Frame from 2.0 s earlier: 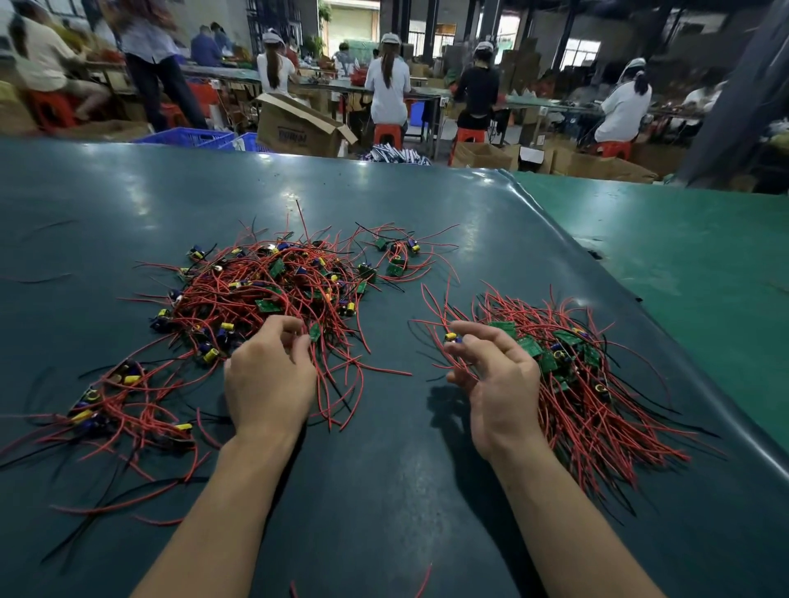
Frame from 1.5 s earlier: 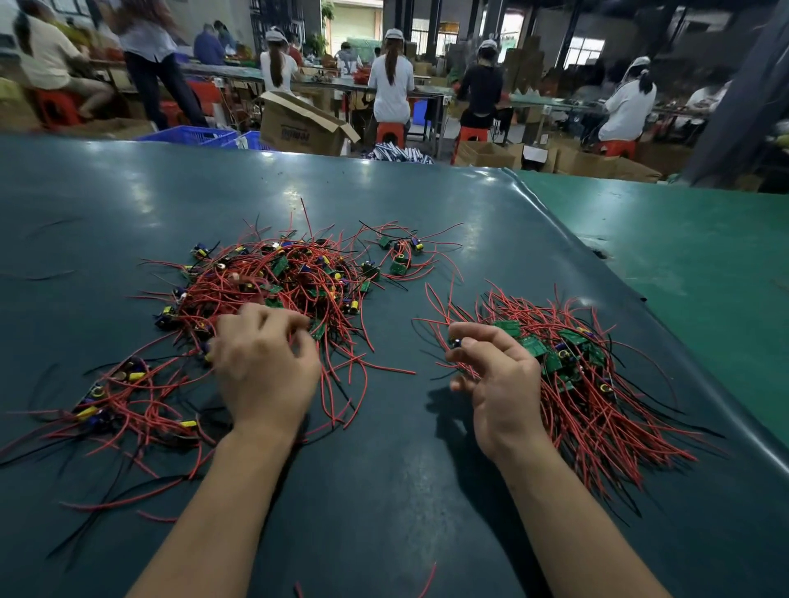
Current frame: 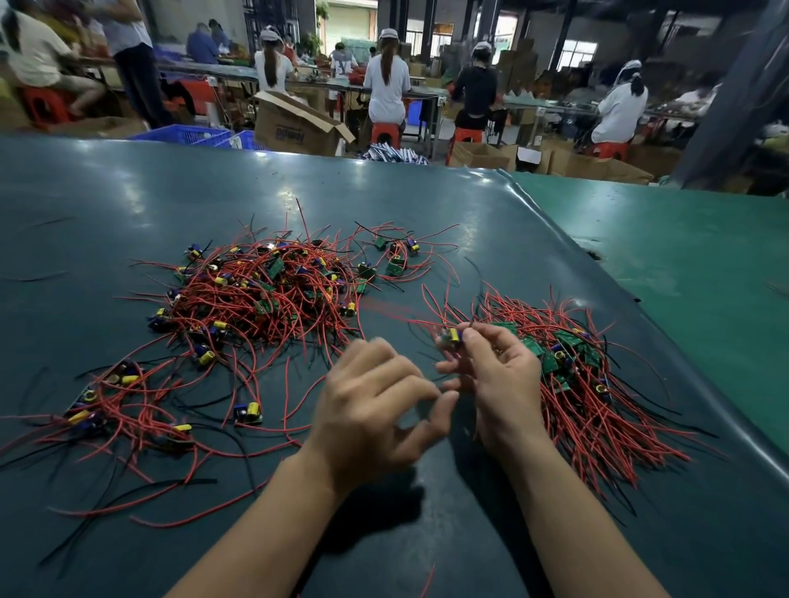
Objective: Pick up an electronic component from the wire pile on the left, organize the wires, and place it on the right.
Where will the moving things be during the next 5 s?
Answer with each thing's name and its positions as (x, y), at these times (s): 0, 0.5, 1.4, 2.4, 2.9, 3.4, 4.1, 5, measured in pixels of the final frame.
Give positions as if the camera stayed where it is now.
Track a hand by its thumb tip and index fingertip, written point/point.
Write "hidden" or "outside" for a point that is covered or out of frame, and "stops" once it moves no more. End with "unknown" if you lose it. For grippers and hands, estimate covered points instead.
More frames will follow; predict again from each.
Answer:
small circuit board with red and black wires: (450, 337) (423, 340) (402, 246) hidden hidden hidden hidden hidden
small circuit board with red and black wires: hidden hidden hidden hidden hidden (253, 277) hidden (379, 222)
left hand: (448, 384)/(430, 396) (412, 353)/(416, 341) (402, 348)/(412, 350) (435, 373)/(429, 382) (426, 368)/(423, 381) (436, 375)/(430, 384) (431, 374)/(426, 387) (396, 358)/(391, 377)
right hand: (462, 334)/(458, 332) (441, 335)/(445, 336) (394, 236)/(389, 244) (250, 347)/(240, 328) (247, 349)/(229, 342) (255, 284)/(265, 262) (194, 387)/(179, 359) (360, 240)/(374, 210)

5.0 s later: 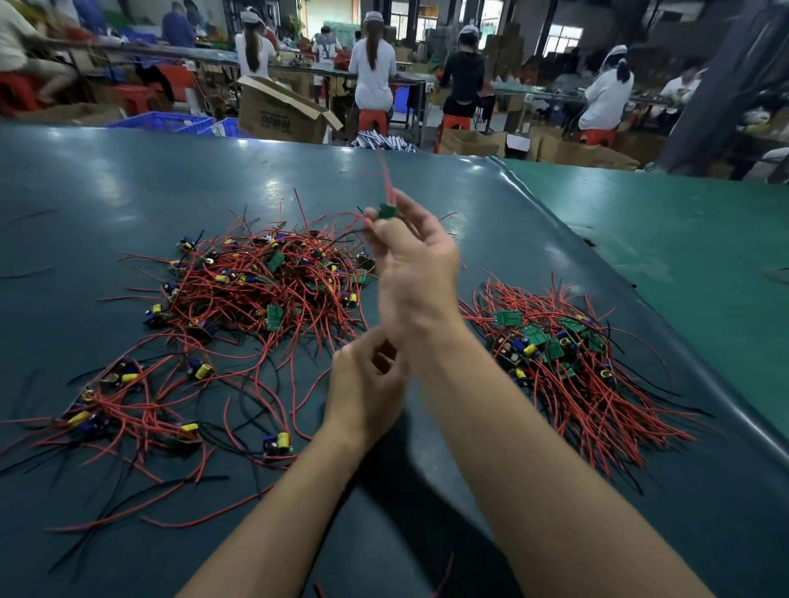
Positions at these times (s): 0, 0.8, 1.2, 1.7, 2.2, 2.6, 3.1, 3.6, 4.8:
small circuit board with red and black wires: (387, 212) (400, 331) (406, 325) (400, 322) (349, 302) (389, 318) (403, 326) (409, 337) (420, 343)
left hand: (404, 349)/(401, 369) (393, 326)/(395, 331) (399, 334)/(388, 329) (410, 335)/(389, 325) (352, 311)/(330, 312) (388, 339)/(381, 304) (396, 326)/(399, 333) (427, 353)/(414, 329) (439, 358)/(427, 339)
right hand: (367, 231)/(382, 200) (406, 334)/(399, 319) (415, 329)/(411, 319) (445, 310)/(436, 320) (541, 298)/(526, 306) (403, 342)/(399, 310) (415, 327)/(417, 321) (421, 322)/(422, 326) (497, 303)/(507, 301)

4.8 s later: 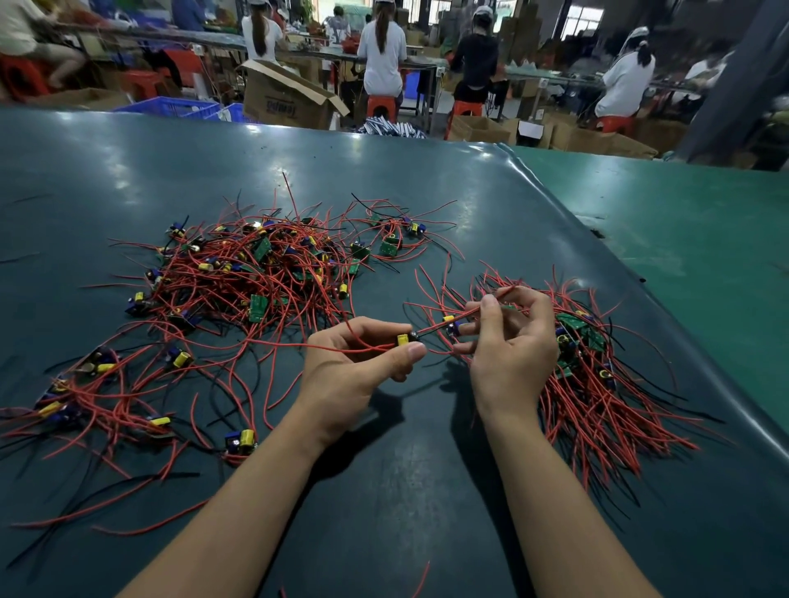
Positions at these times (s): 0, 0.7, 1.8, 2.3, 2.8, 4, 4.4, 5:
small circuit board with red and black wires: (407, 338) (406, 344) (542, 343) stops
small circuit board with red and black wires: (258, 307) (258, 307) (258, 307) (257, 300) (212, 271) hidden hidden hidden
small circuit board with red and black wires: (184, 319) (184, 319) (184, 319) (184, 319) (184, 319) (184, 319) (227, 321) (301, 324)
left hand: (423, 354)/(413, 333) (417, 355)/(409, 333) (382, 324)/(385, 346) (256, 293)/(253, 297) (231, 274)/(207, 258) unknown
right hand: (489, 296)/(500, 294) (535, 290)/(533, 302) (497, 307)/(478, 312) (397, 336)/(389, 345) (402, 334)/(394, 345) (245, 227)/(263, 206) (197, 336)/(182, 316) (273, 230)/(281, 220)

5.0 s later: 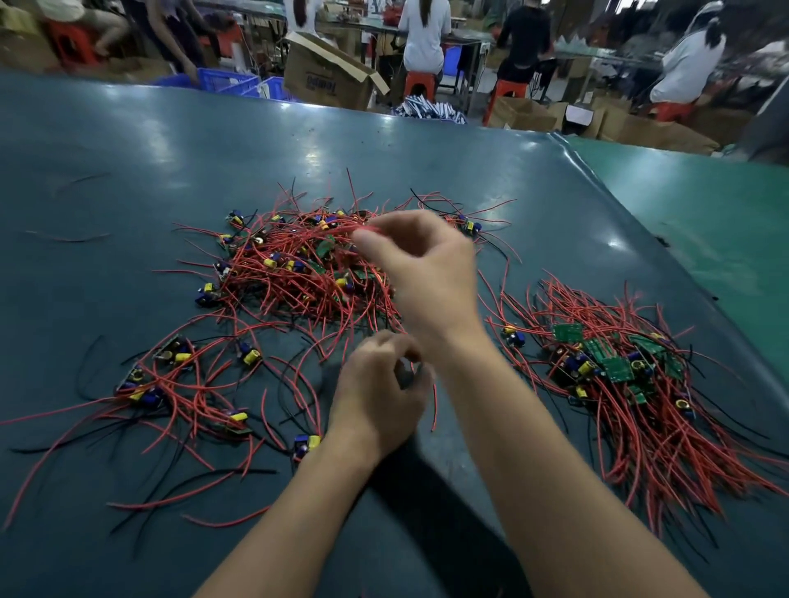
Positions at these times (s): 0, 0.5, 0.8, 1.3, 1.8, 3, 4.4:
small circuit board with red and black wires: (374, 331) (448, 342) (451, 356) (476, 347) (457, 372) (448, 353) (445, 350)
left hand: (416, 365)/(418, 362) (446, 348)/(440, 337) (454, 360)/(444, 356) (423, 340)/(408, 310) (440, 364)/(454, 353) (445, 357)/(440, 349) (448, 358)/(444, 344)
right hand: (356, 238)/(365, 229) (453, 347)/(463, 333) (455, 350)/(452, 341) (488, 329)/(483, 316) (469, 344)/(481, 310) (473, 339)/(468, 345) (469, 337)/(463, 348)

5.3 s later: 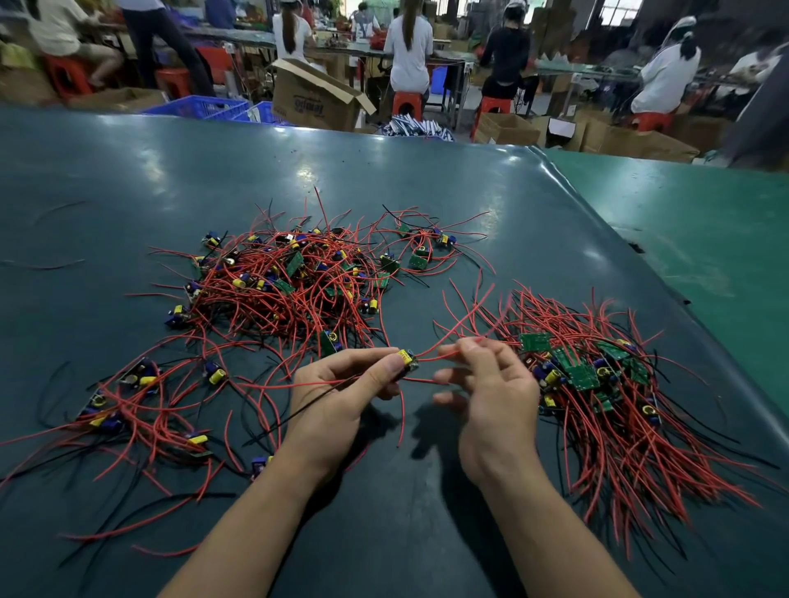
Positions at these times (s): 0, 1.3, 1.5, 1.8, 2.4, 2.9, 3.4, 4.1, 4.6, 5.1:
small circuit board with red and black wires: (406, 360) (415, 365) (402, 356) (392, 363) (441, 403) (433, 398) (395, 369) (493, 337) (613, 416) (613, 416)
left hand: (402, 363)/(405, 354) (406, 364)/(409, 360) (399, 363)/(398, 341) (406, 356)/(388, 352) (444, 352)/(446, 389) (437, 358)/(445, 387) (390, 326)/(414, 337) (357, 327)/(366, 286) (394, 352)/(390, 346) (361, 342)/(356, 344)
right hand: (461, 342)/(462, 346) (544, 328)/(541, 347) (519, 333)/(515, 356) (509, 327)/(516, 329) (435, 346)/(424, 370) (449, 339)/(444, 346) (555, 314)/(527, 325) (485, 321)/(496, 294) (482, 339)/(480, 339) (516, 338)/(516, 331)

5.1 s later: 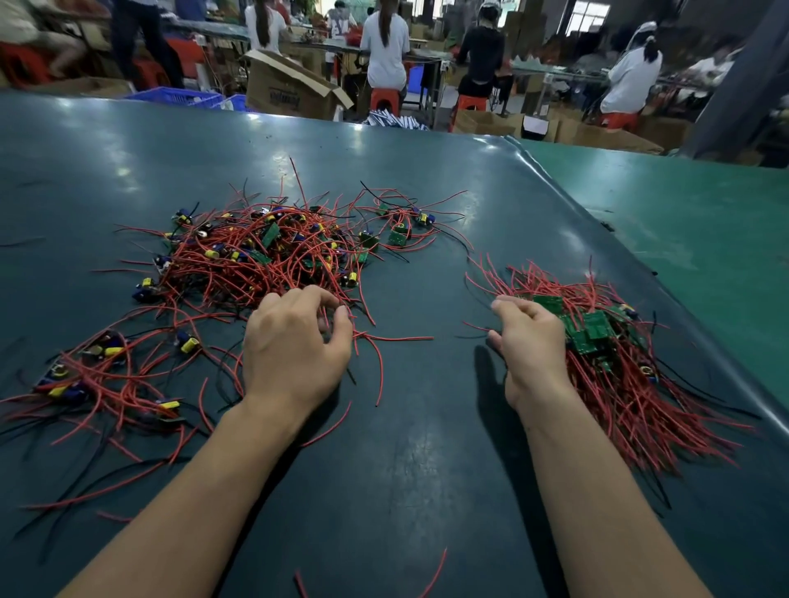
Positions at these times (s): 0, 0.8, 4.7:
left hand: (340, 305)/(335, 308) (316, 315)/(302, 289) unknown
right hand: (494, 302)/(494, 295) (420, 315)/(423, 294) (231, 287)/(225, 276)

